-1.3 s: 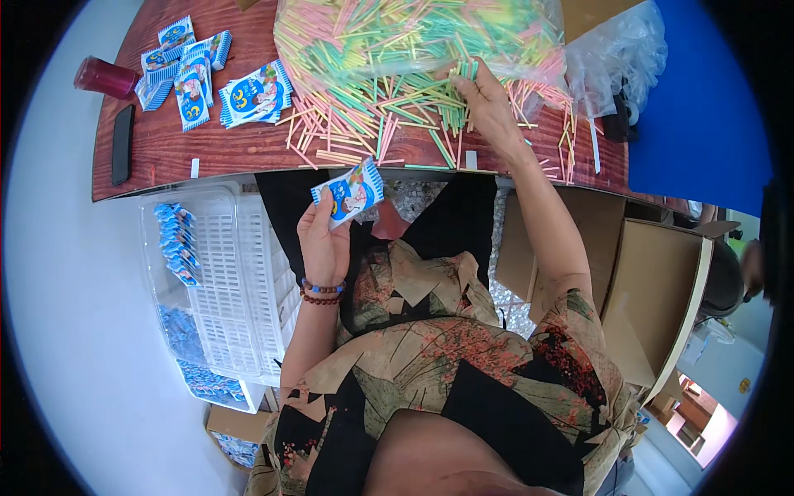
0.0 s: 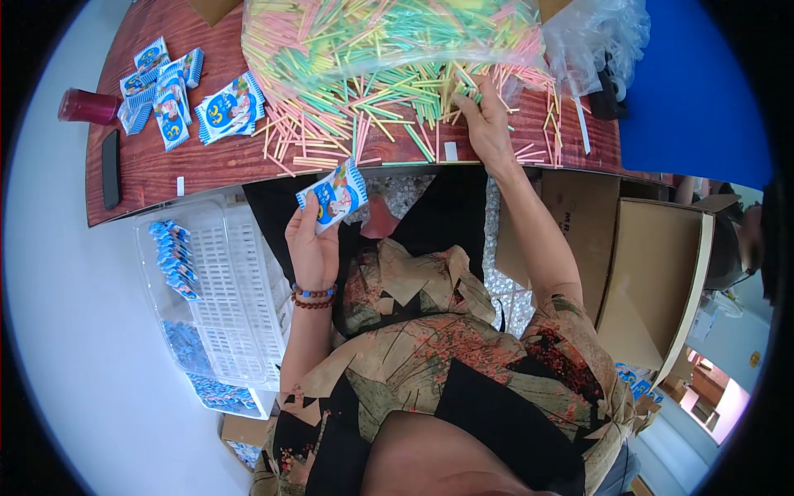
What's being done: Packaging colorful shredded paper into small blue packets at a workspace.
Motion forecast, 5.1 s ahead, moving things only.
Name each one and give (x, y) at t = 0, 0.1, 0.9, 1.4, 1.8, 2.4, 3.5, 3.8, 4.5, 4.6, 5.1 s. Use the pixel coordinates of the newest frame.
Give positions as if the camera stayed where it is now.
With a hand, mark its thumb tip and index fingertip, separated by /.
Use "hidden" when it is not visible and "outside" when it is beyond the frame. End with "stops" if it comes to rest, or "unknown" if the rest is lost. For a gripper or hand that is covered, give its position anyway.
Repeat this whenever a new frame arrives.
small blue packet: (333, 195) (334, 195) (336, 194) (344, 186) (392, 134) (408, 110) (400, 92) (381, 91) (355, 101) (349, 102) (316, 119)
bunch of colorful sticks: (466, 89) (463, 91) (473, 90) (489, 84) (487, 62) (492, 77) (452, 56) hidden hidden hidden hidden
left hand: (309, 199)/(321, 197) (310, 198)/(323, 196) (312, 196)/(325, 192) (313, 186)/(332, 183) (350, 132)/(375, 135) (373, 112)/(398, 116) (364, 91)/(385, 81) (349, 101)/(373, 83) (322, 111)/(344, 92) (317, 114)/(337, 93) (309, 124)/(310, 104)
right hand: (459, 92)/(458, 76) (456, 94)/(454, 78) (464, 92)/(463, 81) (493, 67)/(487, 60) (505, 48)/(493, 46) (521, 70)/(499, 58) (456, 45)/(431, 51) (500, 40)/(466, 33) (396, 81)/(393, 68) (389, 91)/(384, 79) (344, 104)/(336, 97)

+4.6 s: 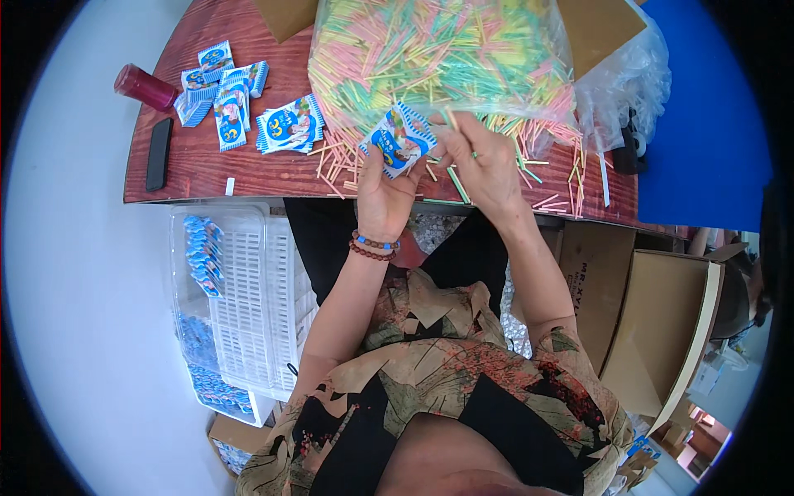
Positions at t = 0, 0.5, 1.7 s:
small blue packet: (399, 139) (370, 150) (222, 120)
left hand: (371, 146)/(390, 129) (363, 153)/(365, 135) (203, 160)/(208, 150)
right hand: (438, 135)/(434, 124) (397, 141)/(390, 133) (227, 107)/(239, 113)

